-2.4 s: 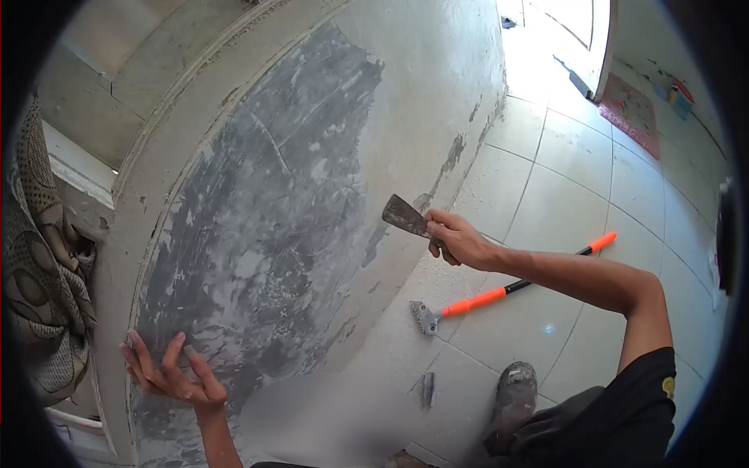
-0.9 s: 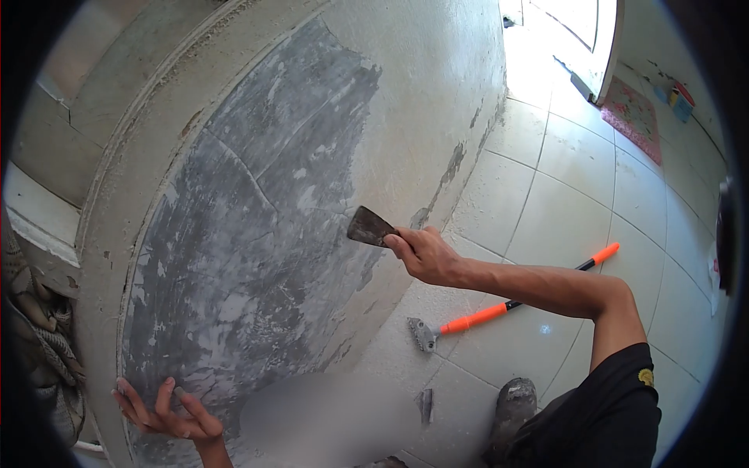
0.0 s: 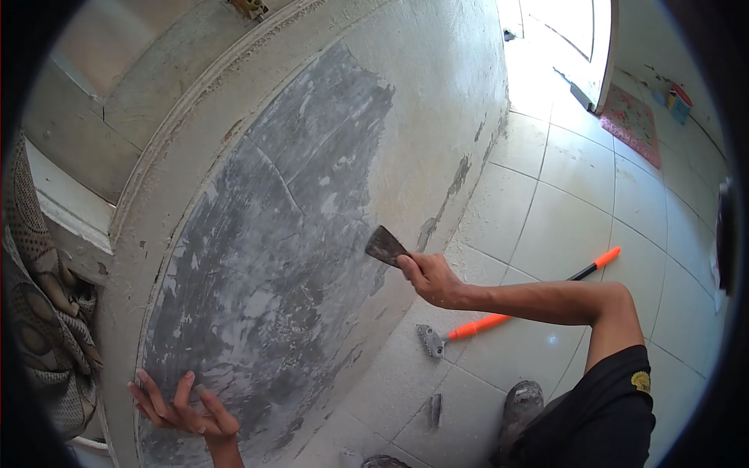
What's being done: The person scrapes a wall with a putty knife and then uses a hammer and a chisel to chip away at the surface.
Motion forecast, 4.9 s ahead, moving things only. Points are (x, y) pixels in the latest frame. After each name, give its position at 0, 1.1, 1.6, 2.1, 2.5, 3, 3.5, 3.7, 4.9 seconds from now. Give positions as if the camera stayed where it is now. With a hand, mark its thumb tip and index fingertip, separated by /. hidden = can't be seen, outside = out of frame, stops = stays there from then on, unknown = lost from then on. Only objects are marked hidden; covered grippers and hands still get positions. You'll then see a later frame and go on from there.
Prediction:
metal putty knife with dark handle: (396, 255) (406, 263) (382, 294) (365, 300) (380, 275) (377, 284) (375, 286) (383, 272) (401, 212)
left hand: (198, 393)/(182, 373) (198, 391)/(182, 373) (201, 394)/(185, 377) (393, 371)/(382, 318) (425, 337)/(395, 289) (420, 352)/(389, 303) (413, 357)/(387, 308) (427, 340)/(393, 295) (449, 264)/(425, 239)
right hand: (401, 259)/(408, 272) (410, 265)/(417, 292) (385, 294)/(380, 321) (369, 320)/(360, 327) (388, 308)/(390, 319) (383, 308)/(382, 325) (382, 309)/(375, 330) (392, 296)/(388, 316) (407, 243)/(404, 252)

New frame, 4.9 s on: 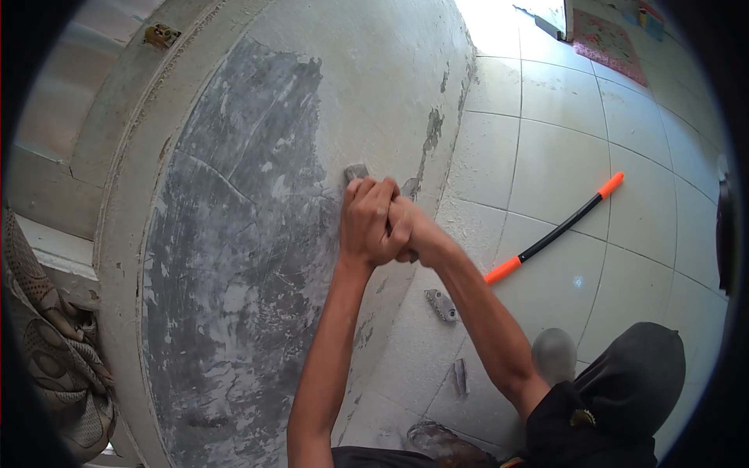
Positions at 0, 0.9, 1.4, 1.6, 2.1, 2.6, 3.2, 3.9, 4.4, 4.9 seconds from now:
metal putty knife with dark handle: (358, 178) (361, 224) (357, 229) (356, 240) (357, 224) (354, 231) (368, 219) (370, 212) (360, 217) (331, 226)
left hand: (417, 219)/(392, 200) (420, 266)/(399, 243) (419, 277)/(393, 249) (414, 292)/(392, 262) (417, 263)/(396, 240) (405, 278)/(385, 259) (416, 253)/(401, 243) (427, 238)/(408, 219) (413, 247)/(395, 237) (405, 249)/(376, 255)
right hand: (373, 207)/(374, 218) (384, 256)/(382, 258) (378, 262)/(379, 263) (374, 272)/(376, 272) (381, 257)/(386, 263) (369, 270)/(379, 281) (387, 256)/(391, 262) (400, 240)/(397, 236) (387, 252)/(391, 259) (368, 251)/(371, 279)

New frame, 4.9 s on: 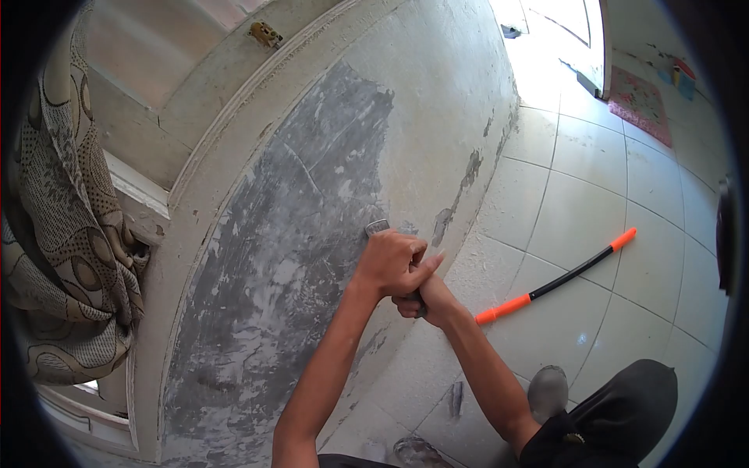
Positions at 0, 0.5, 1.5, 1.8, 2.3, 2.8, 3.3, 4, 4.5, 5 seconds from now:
metal putty knife with dark handle: (379, 230) (386, 207) (378, 211) (381, 201) (415, 212) (385, 212) (394, 194) (399, 187) (425, 185) (394, 216)
left hand: (437, 260)/(411, 262) (443, 226)/(415, 235) (435, 215)/(411, 233) (443, 200)/(421, 222) (455, 174)/(430, 199) (441, 227)/(421, 238) (453, 196)/(435, 219) (453, 192)/(437, 215) (463, 161)/(443, 182) (452, 233)/(440, 241)
right hand: (405, 258)/(403, 282) (411, 252)/(411, 266) (406, 259)/(401, 269) (418, 238)/(409, 258) (429, 214)/(424, 232) (415, 257)/(413, 274) (432, 233)/(430, 249) (432, 230)/(429, 245) (442, 195)/(438, 205) (420, 255)/(416, 269)

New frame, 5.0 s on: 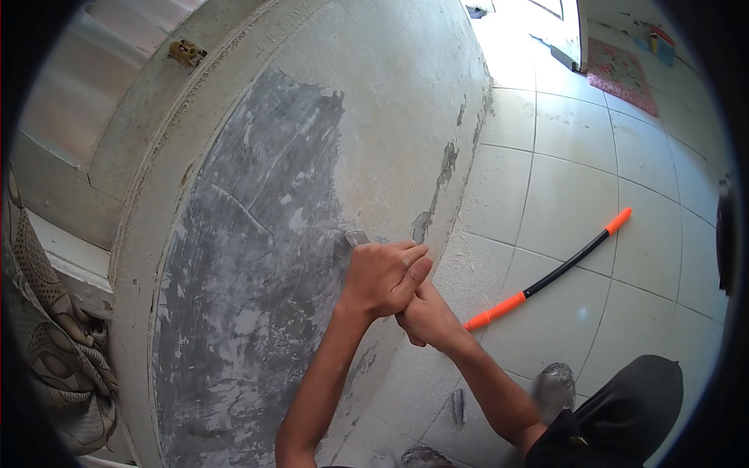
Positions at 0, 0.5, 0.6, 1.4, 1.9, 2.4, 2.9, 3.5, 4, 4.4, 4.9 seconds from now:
metal putty knife with dark handle: (359, 241) (358, 244) (362, 248) (371, 237) (376, 287) (370, 275) (366, 282) (362, 277) (363, 279) (369, 273) (375, 261)
left hand: (429, 257)/(416, 263) (411, 276)/(398, 272) (399, 292)/(396, 278) (182, 364)/(182, 345) (186, 370)/(188, 353) (188, 363)/(190, 347) (189, 361)/(193, 346) (187, 359)/(191, 349) (185, 360)/(190, 350) (190, 360)/(192, 352) (183, 361)/(189, 351)
right hand: (395, 283)/(392, 299) (385, 292)/(380, 301) (386, 292)/(380, 286) (374, 265)/(379, 235) (386, 290)/(375, 305) (370, 282)/(367, 302) (363, 291)/(363, 310) (361, 283)/(365, 309) (355, 286)/(360, 310) (365, 284)/(366, 308) (376, 264)/(376, 290)

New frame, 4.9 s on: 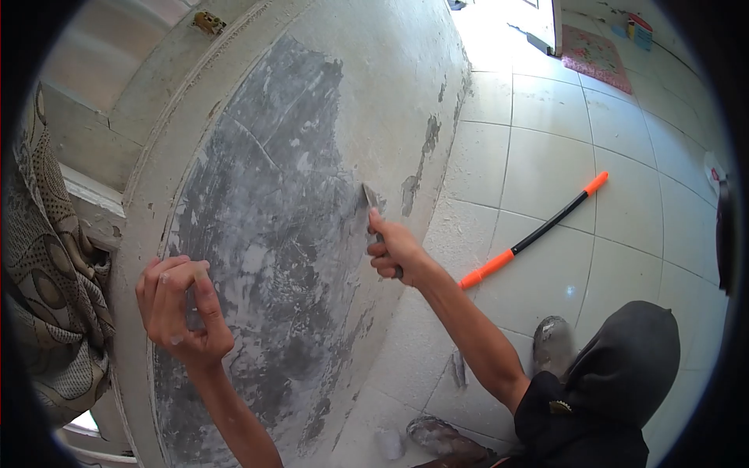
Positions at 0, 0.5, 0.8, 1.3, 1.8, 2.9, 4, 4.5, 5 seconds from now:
metal putty knife with dark handle: (372, 206) (370, 195) (368, 204) (378, 188) (378, 211) (375, 222) (364, 264) (359, 283) (365, 280)
right hand: (374, 207)/(374, 234) (368, 198)/(367, 223) (371, 204)/(371, 232) (378, 198)/(374, 223) (377, 214)/(385, 237) (377, 225)/(377, 248) (362, 269)/(365, 288) (357, 284)/(359, 301) (362, 283)/(365, 297)

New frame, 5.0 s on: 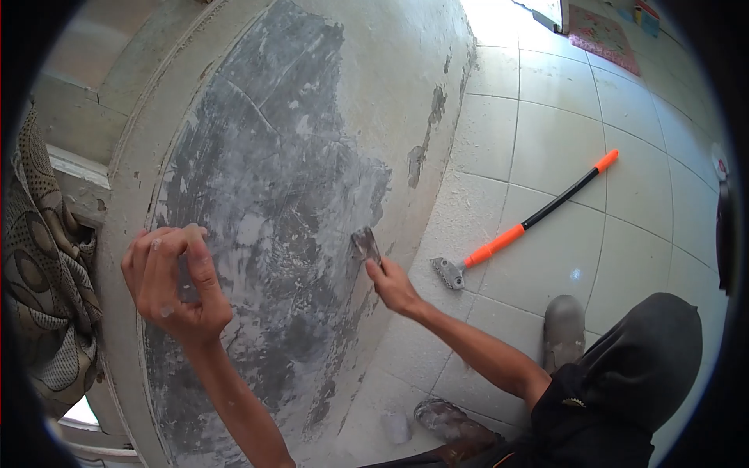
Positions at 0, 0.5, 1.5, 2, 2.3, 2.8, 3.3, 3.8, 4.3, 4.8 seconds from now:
metal putty knife with dark handle: (371, 254) (379, 263) (376, 258) (374, 269) (375, 271) (380, 266) (355, 295) (348, 292) (360, 269) (342, 292)
right hand: (367, 257)/(371, 272) (376, 271)/(381, 272) (373, 266)/(383, 275) (369, 280)/(375, 297) (371, 278)/(374, 293) (375, 272)/(386, 281) (353, 300)/(357, 320) (341, 298)/(343, 322) (362, 263)/(353, 288) (339, 287)/(334, 313)

